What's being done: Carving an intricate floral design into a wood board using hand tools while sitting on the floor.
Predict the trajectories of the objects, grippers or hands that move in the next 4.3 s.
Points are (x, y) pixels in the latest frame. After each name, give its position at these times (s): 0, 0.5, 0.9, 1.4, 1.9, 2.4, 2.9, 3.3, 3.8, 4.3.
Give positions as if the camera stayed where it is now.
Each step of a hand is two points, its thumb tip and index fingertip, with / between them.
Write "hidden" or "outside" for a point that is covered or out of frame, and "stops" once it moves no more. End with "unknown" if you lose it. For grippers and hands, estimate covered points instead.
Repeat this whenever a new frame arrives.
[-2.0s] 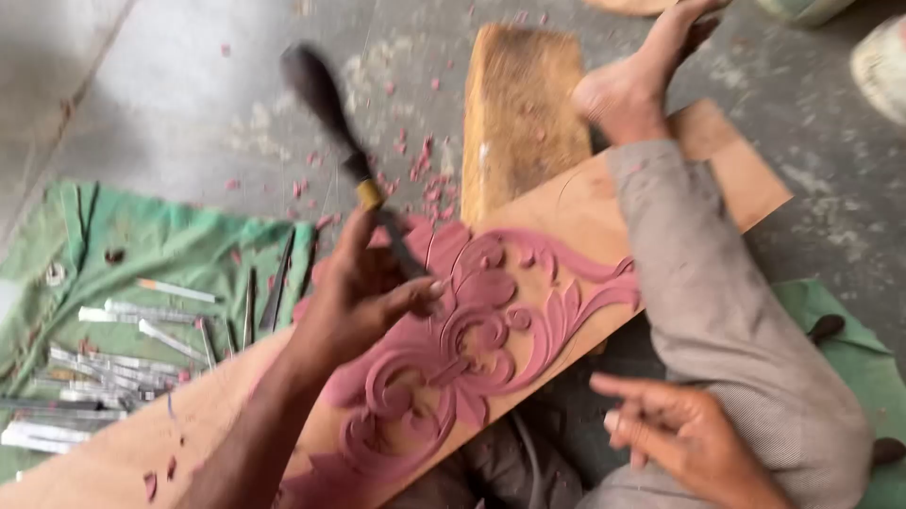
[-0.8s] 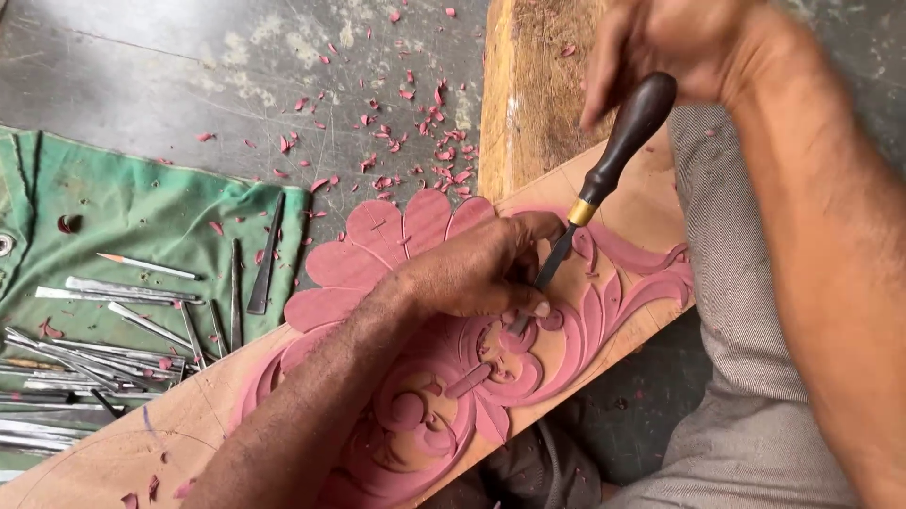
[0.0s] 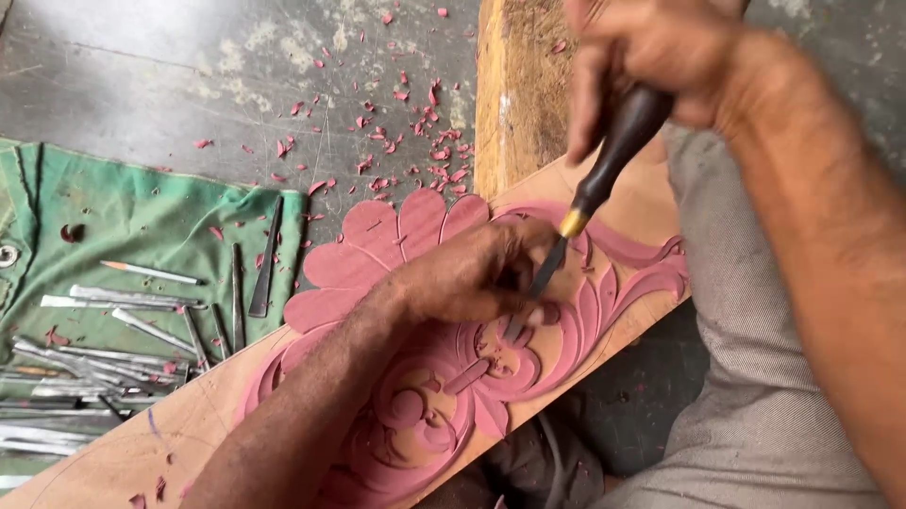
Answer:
chisel with dark wooden handle and brass ferrule: (573, 223) (582, 230) (582, 235) (585, 255) (583, 227) (593, 235) (598, 246) (568, 185) (589, 221) (593, 229)
left hand: (544, 324)/(554, 275) (537, 322)/(558, 275) (535, 321)/(559, 277) (534, 328)/(542, 300) (546, 323)/(560, 282) (541, 324)/(560, 285) (538, 319)/(559, 289) (542, 292)/(548, 259) (545, 313)/(566, 269) (541, 313)/(560, 279)
right hand: outside/(636, 63) (614, 8)/(610, 72) (607, 44)/(600, 116) (665, 1)/(640, 80) (675, 11)/(652, 32) (618, 44)/(618, 89) (708, 82)/(687, 112) outside/(714, 27) outside/(636, 44) (707, 7)/(672, 87)

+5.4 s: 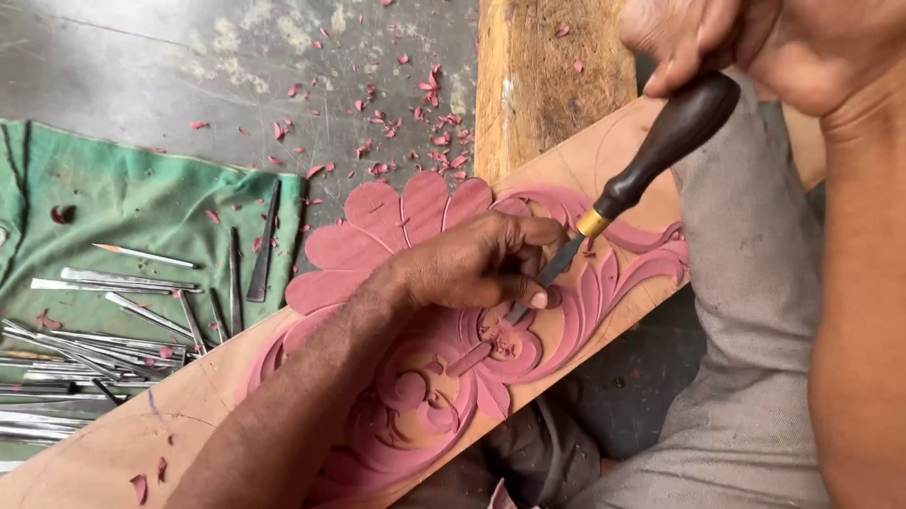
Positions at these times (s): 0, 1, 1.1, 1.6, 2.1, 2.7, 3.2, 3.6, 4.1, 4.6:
chisel with dark wooden handle and brass ferrule: (592, 222) (604, 225) (610, 226) (610, 236) (600, 212) (593, 219) (582, 224) (600, 220) (589, 235) (570, 197)
left hand: (547, 310)/(553, 280) (542, 300)/(563, 273) (541, 299)/(562, 275) (537, 303)/(558, 281) (543, 300)/(557, 275) (550, 303)/(553, 271) (548, 301)/(558, 274) (548, 304)/(563, 275) (540, 305)/(558, 275) (542, 287)/(544, 258)
right hand: outside/(642, 84) outside/(670, 50) (695, 5)/(656, 73) (712, 35)/(690, 114) outside/(723, 47) outside/(671, 56) (714, 37)/(674, 91) outside/(680, 3) (738, 15)/(706, 85) outside/(707, 14)

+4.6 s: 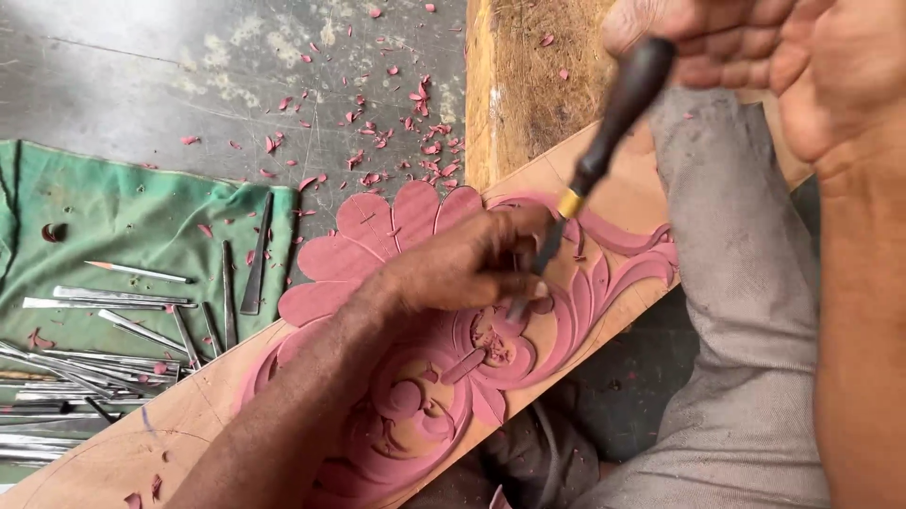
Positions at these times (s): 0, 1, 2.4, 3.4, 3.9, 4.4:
chisel with dark wooden handle and brass ferrule: (571, 204) (608, 241) (675, 409) (581, 461) (593, 447) (575, 430)
long wooden board with pink floral carving: (446, 328) (446, 328) (446, 328) (446, 357) stops
left hand: (543, 295)/(545, 265) (539, 306)/(557, 278) (293, 335)/(248, 298) (265, 397)/(247, 429) (258, 398)/(251, 424) (389, 372)/(282, 307)
right hand: outside/(708, 17) outside/(745, 91) (663, 467)/(662, 399) (586, 479)/(577, 418) (597, 466)/(569, 451) (574, 441)/(566, 393)

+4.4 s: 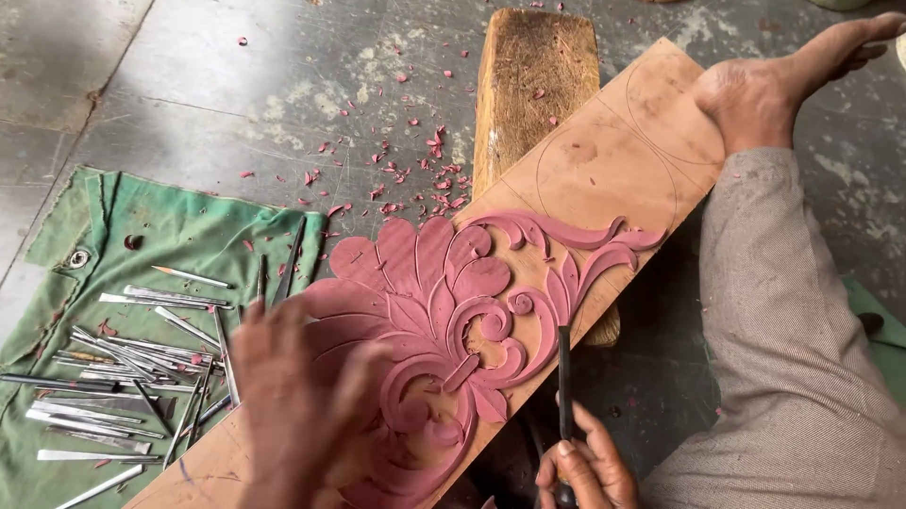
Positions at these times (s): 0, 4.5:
left hand: (389, 353)/(308, 300) (517, 320)/(401, 230)

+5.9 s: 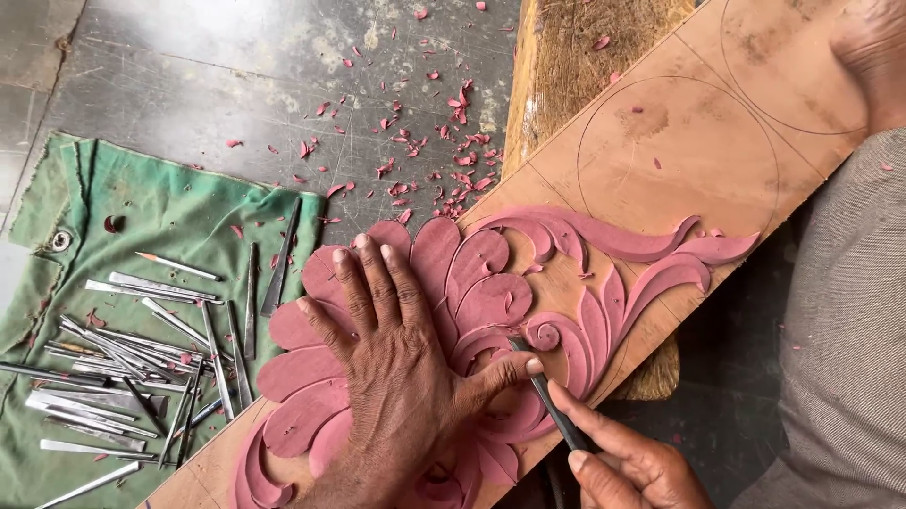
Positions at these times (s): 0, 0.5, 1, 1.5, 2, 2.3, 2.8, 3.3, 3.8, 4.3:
chisel with dark wooden handle and brass ferrule: (562, 423) (559, 416) (567, 425) (569, 420) (556, 415) (550, 414) (564, 426) (566, 419) (556, 415) (553, 471)
left hand: (535, 373)/(378, 249) (526, 357)/(384, 251) (538, 371)/(376, 247) (532, 370)/(378, 251) (522, 355)/(382, 251) (510, 347)/(378, 250) (534, 367)/(374, 249) (524, 354)/(377, 253) (510, 348)/(374, 257) (477, 329)/(369, 258)
right hand: (582, 469)/(560, 396) (578, 457)/(546, 387) (588, 475)/(565, 405) (590, 471)/(563, 400) (577, 459)/(546, 394) (568, 460)/(539, 386) (583, 476)/(562, 402) (580, 468)/(558, 389) (559, 462)/(544, 381) (553, 451)/(547, 355)

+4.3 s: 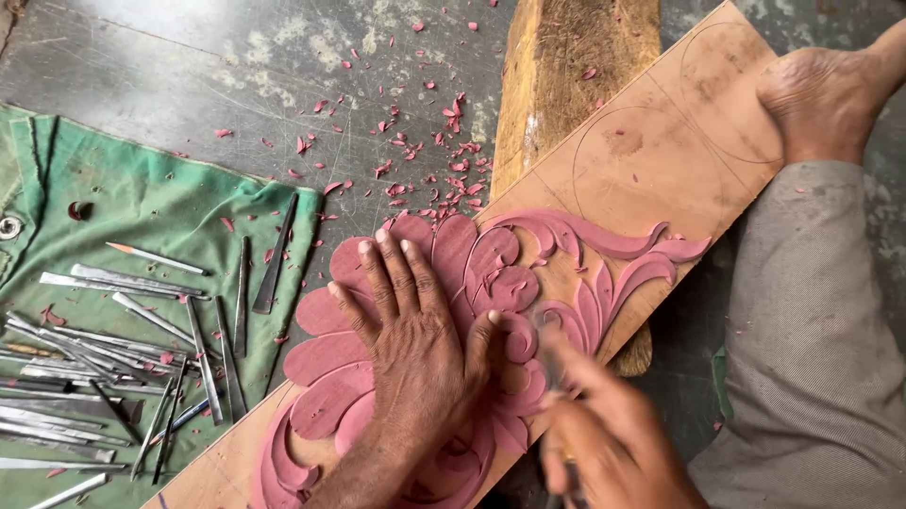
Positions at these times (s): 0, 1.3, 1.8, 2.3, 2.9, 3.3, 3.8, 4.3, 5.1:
chisel with dark wooden handle and brass ferrule: (563, 431) (536, 413) (545, 409) (554, 405) (557, 397) (567, 397) (575, 391) (559, 416) (553, 407)
left hand: (501, 312)/(402, 246) (562, 371)/(427, 234) (561, 359)/(423, 234) (558, 350)/(420, 235) (551, 337)/(417, 234) (549, 334)/(417, 237) (546, 333)/(417, 242) (561, 366)/(418, 240) (558, 357)/(422, 242)
right hand: (566, 413)/(550, 337) (539, 454)/(530, 399) unknown

